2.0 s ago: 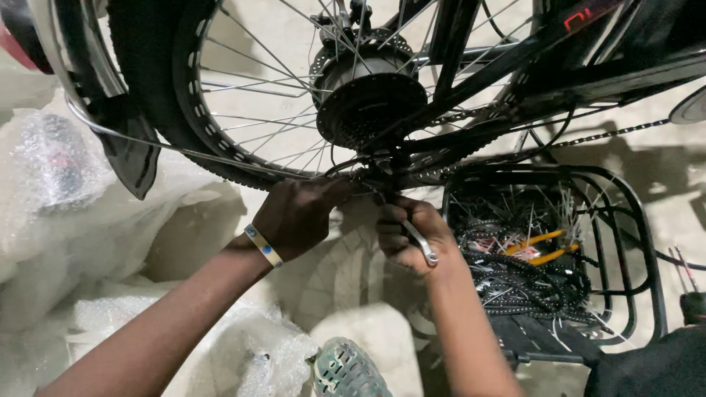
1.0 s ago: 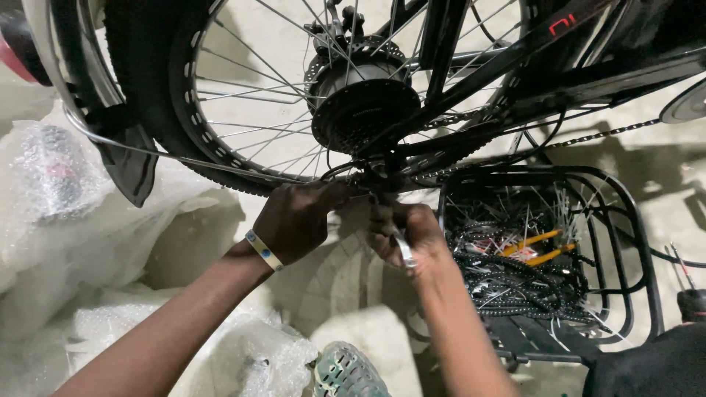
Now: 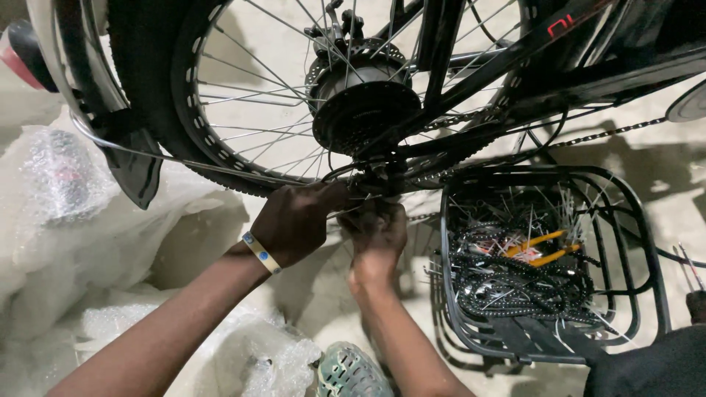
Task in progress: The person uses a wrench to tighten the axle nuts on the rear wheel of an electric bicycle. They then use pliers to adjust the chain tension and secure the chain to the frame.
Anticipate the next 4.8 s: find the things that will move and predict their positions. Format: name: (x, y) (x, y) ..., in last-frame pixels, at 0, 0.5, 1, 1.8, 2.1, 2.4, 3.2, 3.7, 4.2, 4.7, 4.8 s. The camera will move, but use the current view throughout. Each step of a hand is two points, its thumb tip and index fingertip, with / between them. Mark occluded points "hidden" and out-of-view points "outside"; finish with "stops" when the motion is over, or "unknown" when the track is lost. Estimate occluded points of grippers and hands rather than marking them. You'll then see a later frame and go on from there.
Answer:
silver wrench: (351, 223) (381, 242) (366, 252) (338, 234) (368, 246) (400, 242) (344, 222) (343, 242) (372, 246) (390, 248) (369, 248)
right hand: (375, 213)/(374, 206) (382, 208)/(380, 206) (372, 214)/(369, 208) (367, 209)/(371, 198) (371, 206)/(377, 200) (391, 207)/(388, 198) (364, 216)/(380, 205) (378, 209)/(386, 204) (385, 207)/(386, 202) (394, 208)/(395, 203) (387, 207)/(386, 209)

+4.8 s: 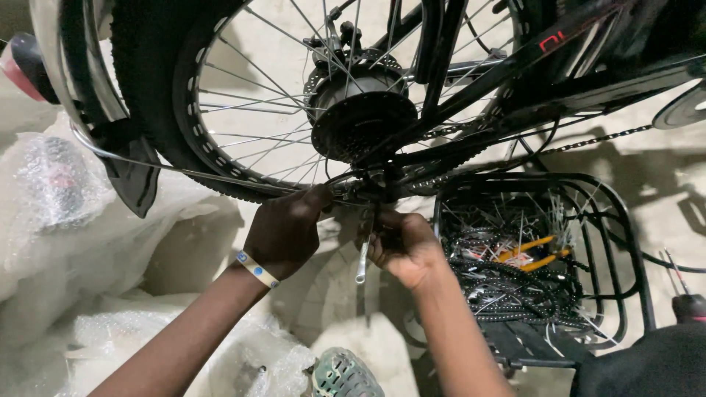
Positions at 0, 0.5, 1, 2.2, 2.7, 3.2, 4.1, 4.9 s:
silver wrench: (364, 250) (451, 227) (438, 210) hidden hidden hidden hidden hidden
left hand: (312, 207)/(330, 193) (357, 251)/(372, 247) (374, 243)/(371, 231) (357, 216)/(352, 218) (342, 214)/(338, 210) (351, 212)/(346, 214) (357, 210)/(356, 207) (368, 208)/(369, 211)
right hand: (381, 210)/(380, 212) (480, 196)/(484, 193) (450, 183)/(459, 183) (357, 222)/(357, 216) (361, 244)/(355, 209) (362, 219)/(373, 210) (373, 236)/(364, 210) (387, 208)/(395, 205)

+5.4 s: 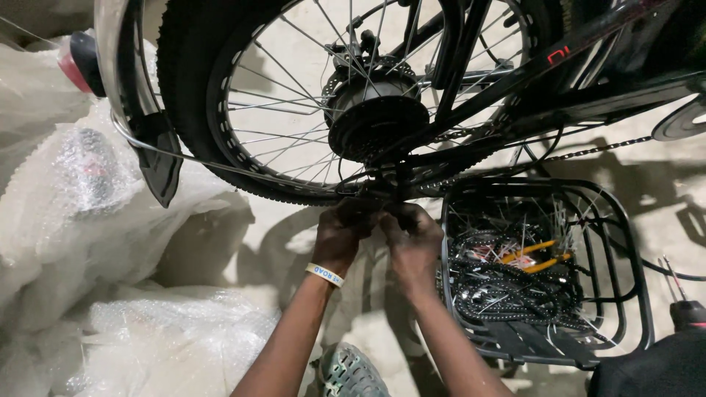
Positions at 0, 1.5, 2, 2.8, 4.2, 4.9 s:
left hand: (365, 226)/(372, 208) (375, 217)/(377, 202) (373, 213)/(367, 209) (392, 207)/(372, 209) (393, 219)/(383, 213) (389, 212)/(388, 212)
right hand: (383, 210)/(387, 211) (365, 227)/(358, 242) (368, 235)/(363, 233) (371, 250)/(369, 249) (397, 211)/(401, 202) (398, 207)/(398, 211)

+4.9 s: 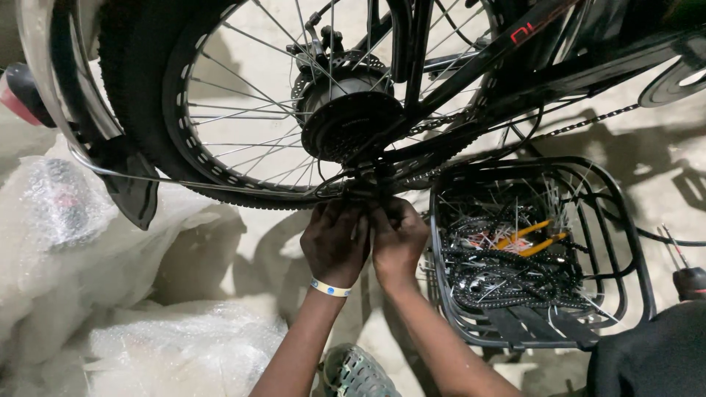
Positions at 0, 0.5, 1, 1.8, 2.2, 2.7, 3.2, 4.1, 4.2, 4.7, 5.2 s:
left hand: (365, 216)/(363, 215) (365, 213)/(364, 214) (363, 215)/(359, 218) (370, 209)/(374, 204) (376, 204)/(374, 205) (361, 211)/(375, 226) (350, 204)/(363, 199) (361, 212)/(356, 203) (360, 209)/(359, 204) (360, 211)/(355, 202) (358, 211)/(360, 211)
right hand: (375, 209)/(375, 213) (373, 208)/(374, 209) (402, 206)/(402, 205) (388, 197)/(406, 189) (383, 196)/(394, 196) (393, 205)/(391, 198) (376, 213)/(375, 195) (371, 205)/(379, 196) (367, 206)/(382, 193) (373, 213)/(382, 198) (385, 207)/(393, 198)

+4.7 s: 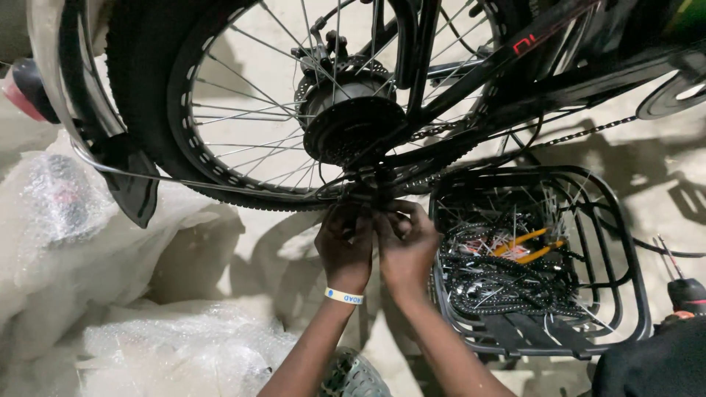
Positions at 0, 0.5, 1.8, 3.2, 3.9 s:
black metal basket of parts: (536, 259) (536, 259) (536, 259) (536, 259) (548, 282)
left hand: (365, 215)/(361, 206) (364, 215)/(366, 215) (360, 216)/(357, 213) (376, 248)/(390, 247) (444, 277)/(440, 266)
right hand: (378, 217)/(388, 203) (390, 212)/(400, 204) (389, 216)/(393, 205) (403, 226)/(401, 218) (491, 254)/(495, 225)

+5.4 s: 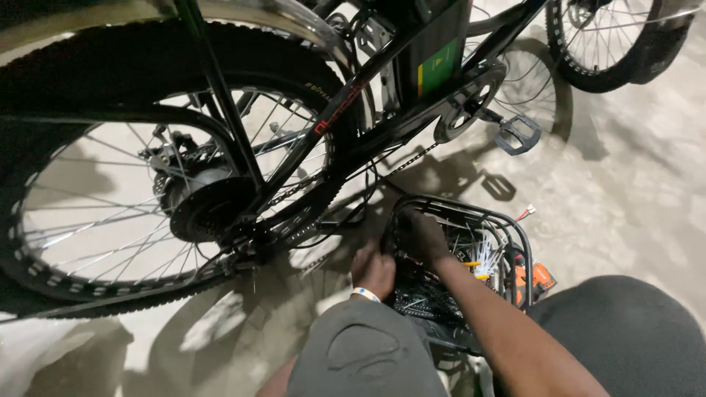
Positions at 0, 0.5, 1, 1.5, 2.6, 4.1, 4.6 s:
black metal basket of parts: (458, 273) (464, 255) (486, 264) stops
small bunch of white zip ties: hidden (420, 244) (377, 249) hidden (312, 283) (326, 251) (322, 238)
left hand: (382, 254)/(379, 262) (385, 247)/(379, 240) (364, 256)/(359, 240) (311, 234)/(316, 193) (297, 229)/(292, 226) (255, 229)/(253, 218) (286, 234)/(283, 232)
right hand: (395, 217)/(398, 205) (398, 185)/(400, 181) (377, 190)/(389, 198) (403, 162)/(398, 169) (332, 220)/(325, 230) (330, 221)/(338, 217) (332, 219)/(338, 211)

